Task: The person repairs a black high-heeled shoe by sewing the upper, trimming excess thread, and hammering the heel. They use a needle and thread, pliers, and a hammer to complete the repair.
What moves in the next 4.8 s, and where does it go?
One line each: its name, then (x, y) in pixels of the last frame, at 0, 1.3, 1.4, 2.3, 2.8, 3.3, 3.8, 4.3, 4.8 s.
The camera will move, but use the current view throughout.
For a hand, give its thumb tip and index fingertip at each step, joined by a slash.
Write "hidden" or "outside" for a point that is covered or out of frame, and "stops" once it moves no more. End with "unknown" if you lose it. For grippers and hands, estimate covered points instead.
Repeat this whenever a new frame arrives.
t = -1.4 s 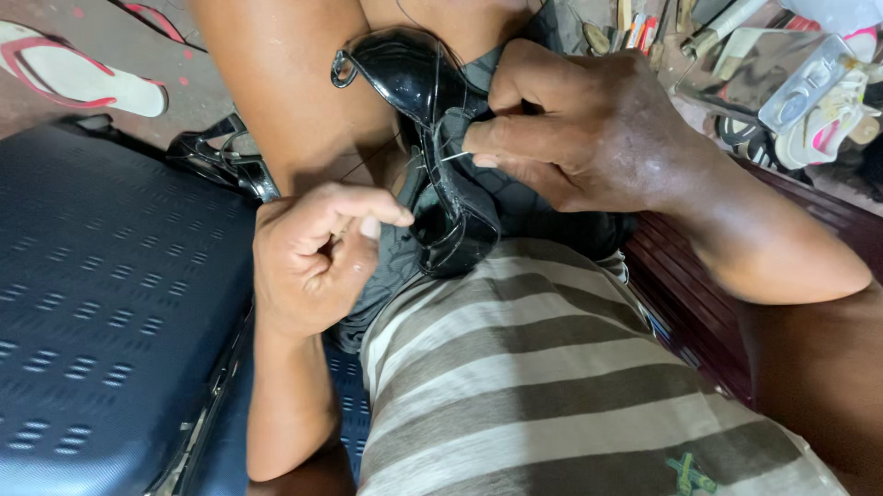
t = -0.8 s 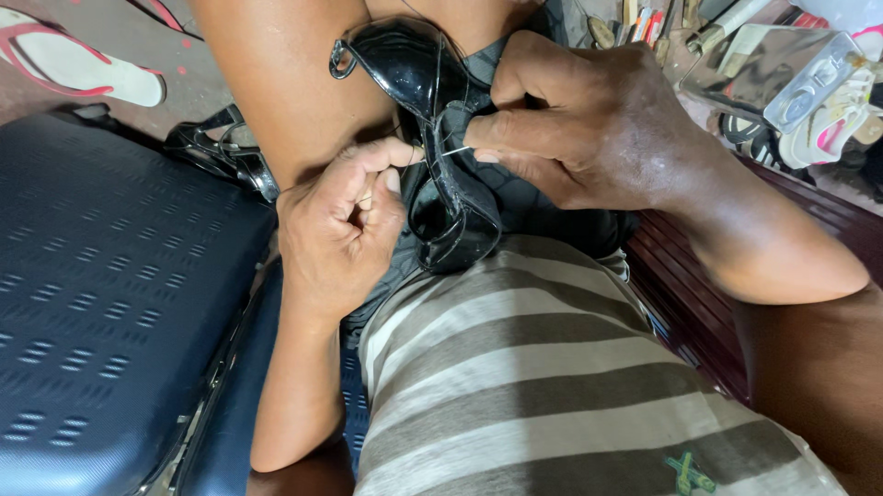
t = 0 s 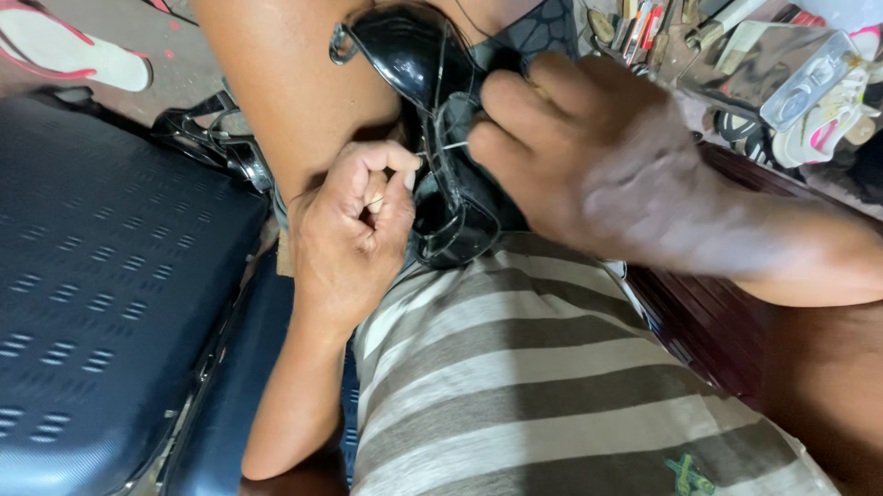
black high-heeled shoe: (433, 135) (413, 138) (410, 138) (410, 138) (418, 142) (462, 136) stops
wooden-handled sewing awl: (466, 143) (475, 144) (473, 146) (486, 171) (575, 158) (616, 176) (591, 166) outside outside
black sewing thread: (418, 154) (477, 28) (477, 26) (487, 39) (477, 41) (502, 41) (481, 176) outside (380, 59)
left hand: (402, 179)/(402, 165) (432, 168)/(398, 193) (425, 160)/(397, 185) (425, 170)/(386, 207) (431, 173)/(363, 184) (468, 189)/(432, 164) (474, 195)/(457, 182) (400, 170)/(393, 167) (374, 176)/(372, 144)
right hand: (505, 167)/(518, 156) (495, 171)/(529, 142) (513, 179)/(534, 145) (532, 196)/(545, 180) (622, 179)/(602, 147) (652, 193)/(627, 157) (614, 186)/(600, 157) outside outside

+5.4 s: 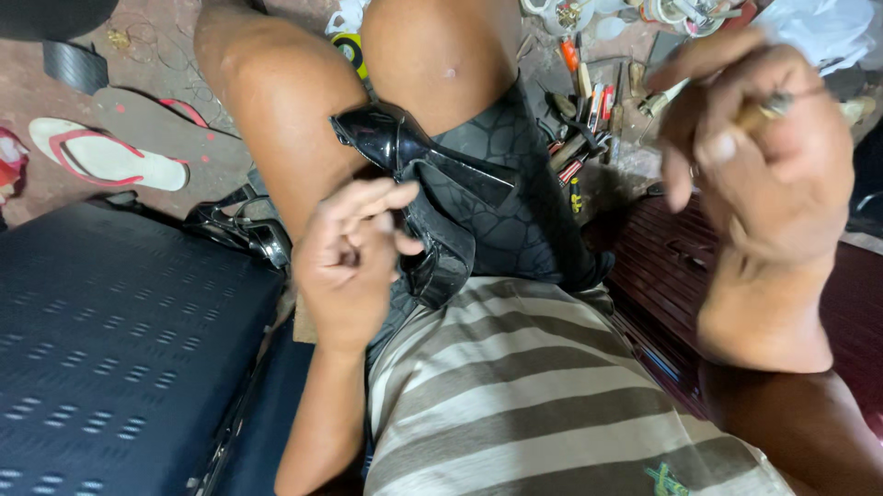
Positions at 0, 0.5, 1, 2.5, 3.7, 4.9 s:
wooden-handled sewing awl: (762, 110) (452, 217) (586, 94) (572, 159) hidden (494, 252)
left hand: (389, 218)/(377, 181) (447, 215)/(379, 159) (389, 194)/(340, 141) (464, 225)/(401, 150) (466, 230)/(358, 132) (385, 217)/(353, 163)
right hand: (708, 133)/(709, 132) (433, 223)/(420, 194) (558, 116)/(570, 115) (541, 187)/(541, 215) (598, 21)/(598, 37) (491, 258)/(485, 234)

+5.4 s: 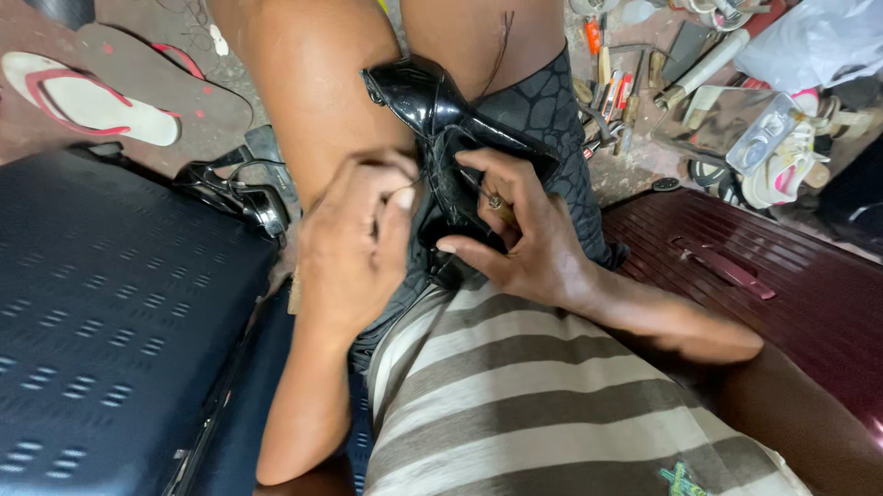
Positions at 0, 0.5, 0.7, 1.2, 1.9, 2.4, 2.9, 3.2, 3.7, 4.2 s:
black high-heeled shoe: (441, 154) (448, 142) (450, 142) (443, 162) (443, 162) (440, 167) (444, 169) (447, 171) (457, 171) (403, 172)
wooden-handled sewing awl: (497, 203) (498, 191) (493, 193) (594, 153) (812, 66) (762, 105) (614, 191) (683, 175) (611, 197) (798, 200)
black sewing thread: (414, 182) (369, 199) (364, 199) (414, 182) (421, 191) (396, 179) (396, 177) (396, 178) (415, 177) hidden
left hand: (404, 188)/(398, 186) (312, 195)/(287, 244) (289, 196)/(270, 215) (411, 193)/(383, 208) (381, 181)/(372, 214) (423, 201)/(401, 180) (437, 199)/(358, 206) (444, 202)/(350, 215) (453, 200)/(361, 213) (429, 203)/(376, 206)
right hand: (444, 245)/(472, 150) (441, 225)/(475, 144) (442, 233)/(481, 133) (536, 220)/(516, 150) (849, 40)/(796, 57) (708, 115)/(694, 119) (598, 195)/(621, 170) (640, 177)/(636, 214) (589, 201)/(581, 231) outside/(837, 185)

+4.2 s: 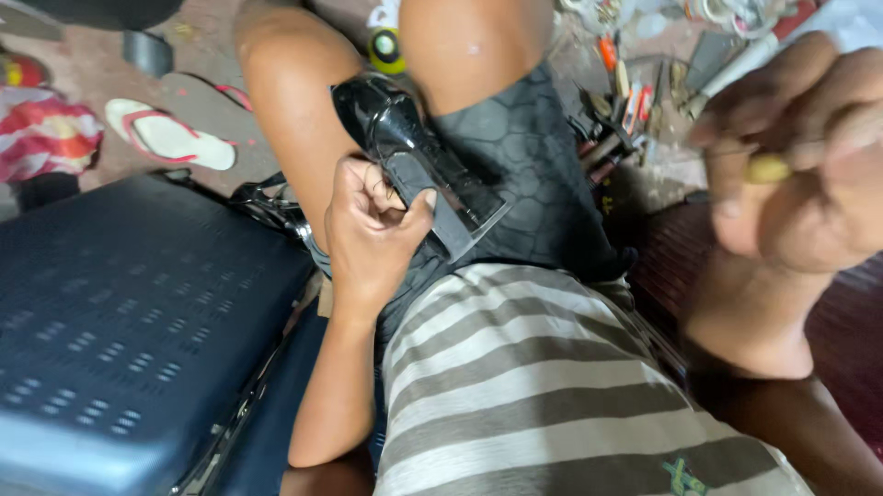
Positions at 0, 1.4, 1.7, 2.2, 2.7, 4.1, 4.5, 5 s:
black high-heeled shoe: (411, 165) (339, 56) (329, 43) (361, 41) (351, 34) (351, 61) (349, 58) (347, 48)
wooden-handled sewing awl: (766, 168) hidden hidden hidden (561, 45) (561, 45) (561, 45) hidden
left hand: (432, 191)/(384, 191) (314, 58)/(301, 42) (318, 57)/(307, 30) (351, 48)/(343, 36) (343, 52)/(337, 25) (338, 72)/(330, 56) (341, 69)/(331, 48) (328, 37)/(312, 21)
right hand: (843, 127)/(799, 150) (582, 64)/(566, 63) (557, 79)/(543, 78) (567, 48)/(567, 46) (600, 75)/(593, 78) (504, 139)/(500, 128) (531, 144)/(537, 148) (555, 160)/(561, 166)

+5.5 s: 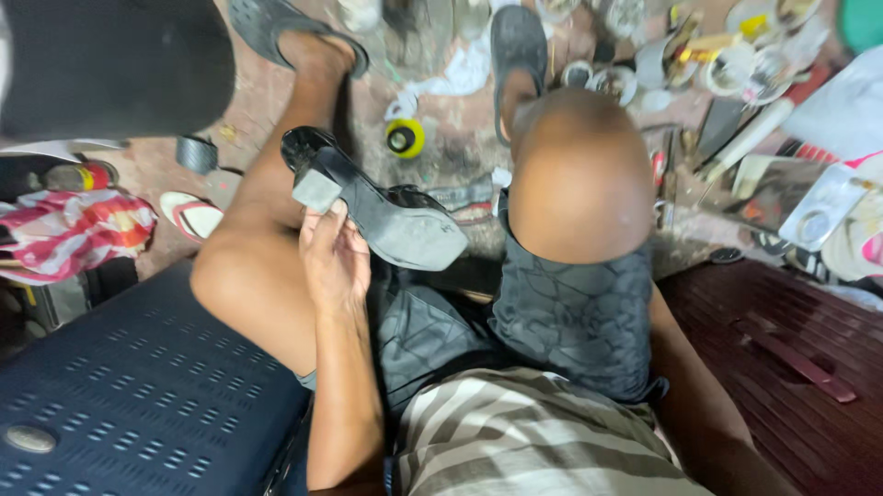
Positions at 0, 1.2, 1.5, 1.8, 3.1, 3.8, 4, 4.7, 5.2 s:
black high-heeled shoe: (362, 204) (508, 126) (500, 131) (494, 151) (502, 181) (493, 185) (492, 183) (383, 271) (355, 295)
large metal scissors: hidden (603, 319) (585, 310) (570, 322) (558, 317) (550, 310) (543, 306) (553, 148) (372, 226)
left hand: (341, 204)/(328, 188) (525, 198)/(437, 190) (534, 217)/(430, 229) (514, 225)/(439, 253) (545, 240)/(465, 285) (538, 237)/(455, 291) (543, 238)/(457, 293) (345, 291)/(368, 243) (318, 299)/(331, 263)
right hand: (607, 233)/(604, 244) (659, 446)/(610, 402) (648, 408)/(612, 394) (636, 411)/(613, 399) (627, 403)/(608, 400) (604, 404)/(601, 396) (599, 398)/(598, 391) (508, 256)/(484, 206) (384, 281)/(379, 271)

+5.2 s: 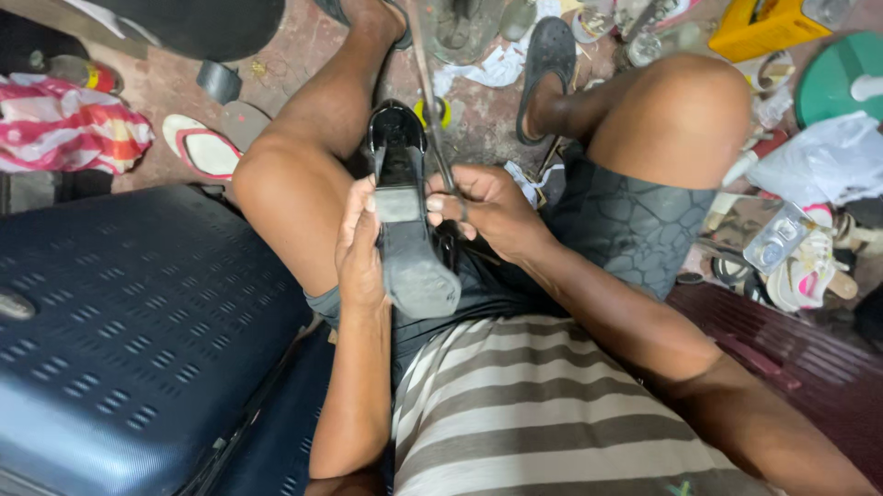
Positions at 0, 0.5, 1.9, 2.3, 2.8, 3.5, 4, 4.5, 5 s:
black high-heeled shoe: (404, 209) (510, 143) (570, 116) (573, 114) (581, 117) (505, 149) (405, 161) (416, 139) (422, 101)
large metal scissors: (439, 145) (621, 158) (643, 165) (616, 136) (613, 142) (614, 170) (616, 205) hidden hidden
left hand: (372, 201)/(387, 176) (485, 132)/(499, 109) (517, 74)/(514, 91) (522, 74)/(517, 93) (528, 77)/(526, 95) (448, 108)/(479, 106) (388, 158)/(395, 135) (410, 156)/(399, 130) (397, 92)/(404, 67)
right hand: (438, 200)/(431, 193) (598, 291)/(594, 286) (675, 241)/(702, 213) (649, 213)/(675, 183) (641, 220)/(670, 206) (651, 226)/(676, 185) (597, 212)/(601, 227) (596, 215)/(596, 214) (586, 163)/(596, 97)

